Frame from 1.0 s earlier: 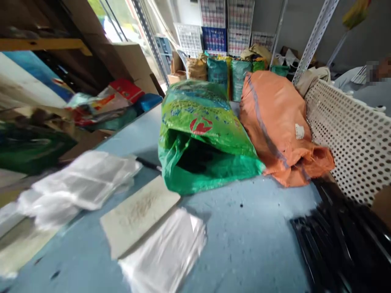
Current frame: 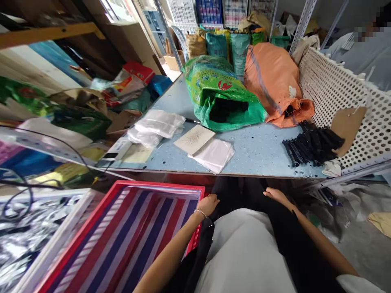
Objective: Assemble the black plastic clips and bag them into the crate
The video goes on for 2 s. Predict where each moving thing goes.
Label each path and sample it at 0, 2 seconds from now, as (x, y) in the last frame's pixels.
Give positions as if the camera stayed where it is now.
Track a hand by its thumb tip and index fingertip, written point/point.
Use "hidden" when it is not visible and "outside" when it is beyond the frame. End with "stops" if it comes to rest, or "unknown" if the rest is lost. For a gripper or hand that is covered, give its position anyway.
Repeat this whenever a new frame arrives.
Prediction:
green woven sack: (221, 94) (221, 102)
left hand: (217, 202)/(216, 205) (196, 45)/(195, 54)
right hand: (265, 195)/(269, 202) (239, 135)/(237, 137)

